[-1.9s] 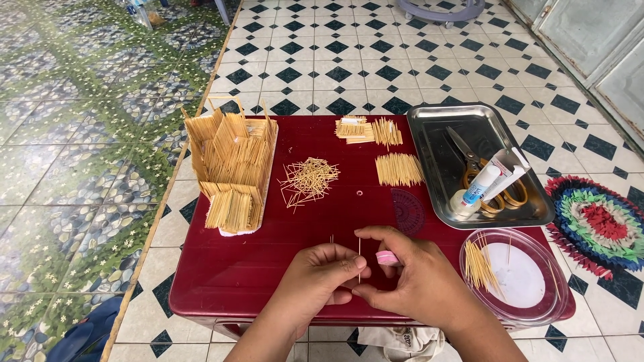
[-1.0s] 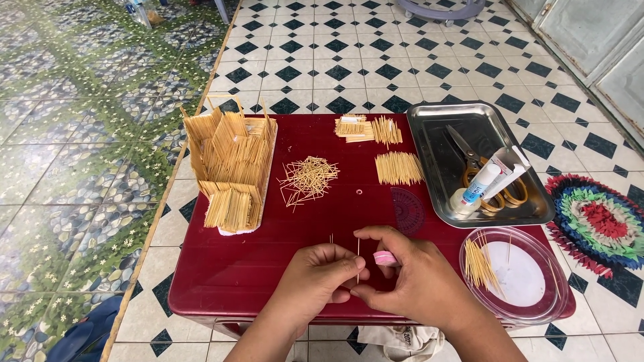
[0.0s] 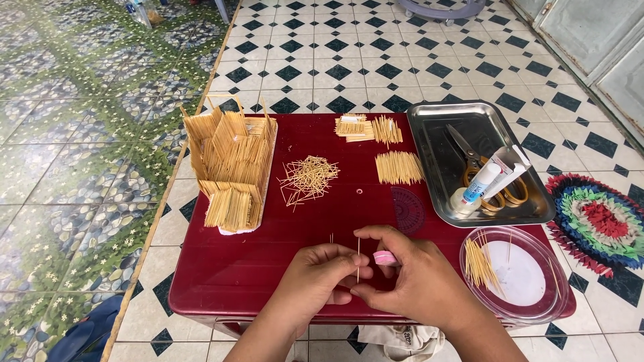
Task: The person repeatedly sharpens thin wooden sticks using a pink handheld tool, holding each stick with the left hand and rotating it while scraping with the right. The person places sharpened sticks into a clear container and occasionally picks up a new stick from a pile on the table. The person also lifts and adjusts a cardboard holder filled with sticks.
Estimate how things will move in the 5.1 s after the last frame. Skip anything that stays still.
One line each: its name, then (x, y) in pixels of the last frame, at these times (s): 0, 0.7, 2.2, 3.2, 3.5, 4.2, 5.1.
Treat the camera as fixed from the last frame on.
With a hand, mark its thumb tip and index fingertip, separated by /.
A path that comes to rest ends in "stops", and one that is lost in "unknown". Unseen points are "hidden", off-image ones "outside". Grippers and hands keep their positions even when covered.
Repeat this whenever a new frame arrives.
thin wooden stick: (358, 258) (359, 259) (358, 259) (343, 259) (338, 252) (330, 248) (331, 255)
left hand: (360, 256)/(368, 262) (363, 256)/(366, 262) (364, 259)/(361, 265) (338, 256)/(332, 260) (339, 257)/(330, 256) (341, 255)/(325, 246) (336, 251)/(329, 230)
right hand: (357, 292)/(356, 236) (363, 291)/(356, 236) (361, 289)/(357, 237) (371, 262)/(367, 231) (371, 265)/(365, 241) (369, 268)/(365, 248) (369, 270)/(365, 249)

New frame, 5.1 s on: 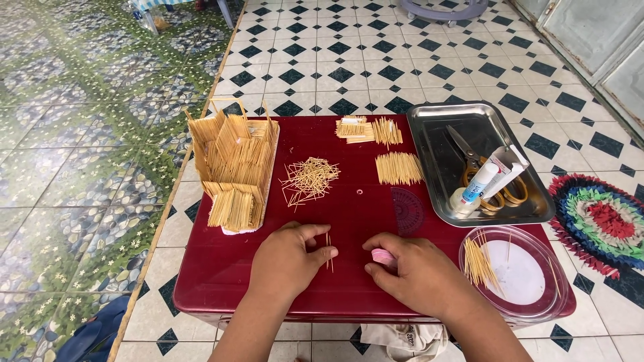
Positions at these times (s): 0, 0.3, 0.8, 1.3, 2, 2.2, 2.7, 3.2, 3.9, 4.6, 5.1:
toothpick house model: (235, 169) (235, 169) (235, 169) (235, 169) (236, 170) (231, 169) (201, 181) (195, 186) (325, 217) (305, 206) (296, 212)
pink handheld tool: (383, 257) (384, 258) (384, 256) (391, 251) (398, 241) (400, 240) (401, 240) (401, 238) (405, 219) (421, 213) (452, 215)
left hand: (337, 250)/(330, 229) (335, 249)/(330, 232) (339, 244)/(329, 230) (221, 192)/(234, 190) (208, 175)/(210, 172) (200, 174)/(203, 169) (159, 168)/(185, 172) (172, 202)/(178, 197) (275, 200)/(306, 189) (221, 245)/(228, 232) (223, 227)/(255, 204)
right hand: (368, 269)/(365, 248) (368, 269)/(365, 250) (370, 268)/(366, 251) (376, 261)/(373, 249) (383, 247)/(380, 239) (384, 247)/(380, 239) (385, 246)/(382, 238) (386, 245)/(383, 237) (389, 223)/(374, 214) (399, 218)/(399, 231) (411, 218)/(398, 190)

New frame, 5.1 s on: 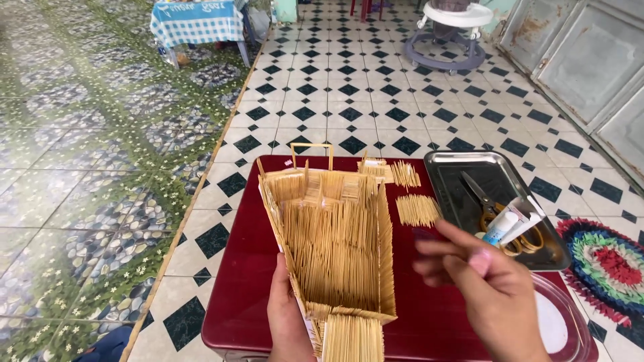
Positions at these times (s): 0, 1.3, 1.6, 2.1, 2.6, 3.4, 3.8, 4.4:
toothpick house model: (332, 254) (376, 283) (334, 276) (255, 272) (281, 275) (363, 306) (367, 315) (337, 274)
pink handheld tool: (479, 262) (451, 272) (429, 288) (414, 288) (363, 325) (438, 283) (434, 282) hidden
left hand: (261, 266)/(287, 243) (328, 274)/(342, 245) (292, 255)/(309, 249) (215, 253)/(234, 243) (244, 252)/(262, 244) (336, 291)/(319, 271) (349, 299)/(322, 268) (346, 272)/(301, 233)
right hand: (439, 264)/(426, 236) (432, 278)/(441, 284) (407, 284)/(383, 254) (398, 292)/(383, 281) (374, 321)/(351, 289) (440, 289)/(433, 281) (432, 295)/(426, 275) (426, 269)/(426, 247)

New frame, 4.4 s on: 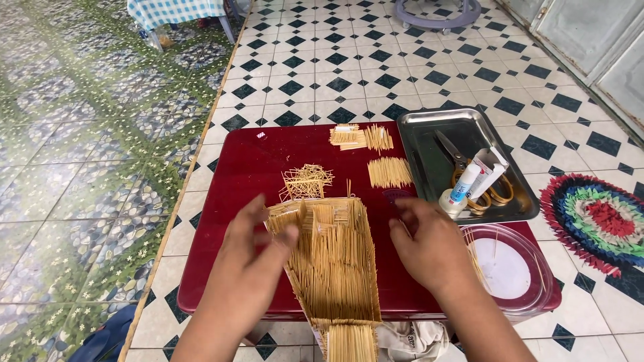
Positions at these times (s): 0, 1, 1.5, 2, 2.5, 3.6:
left hand: (295, 225)/(262, 194) (318, 209)/(322, 176) (360, 247)/(338, 186) (384, 244)/(343, 188) (393, 250)/(343, 189) (395, 251)/(343, 188)
right hand: (394, 224)/(397, 204) (358, 242)/(363, 182) (363, 258)/(356, 186) (328, 248)/(346, 191) (322, 255)/(343, 193) (321, 256)/(342, 194)

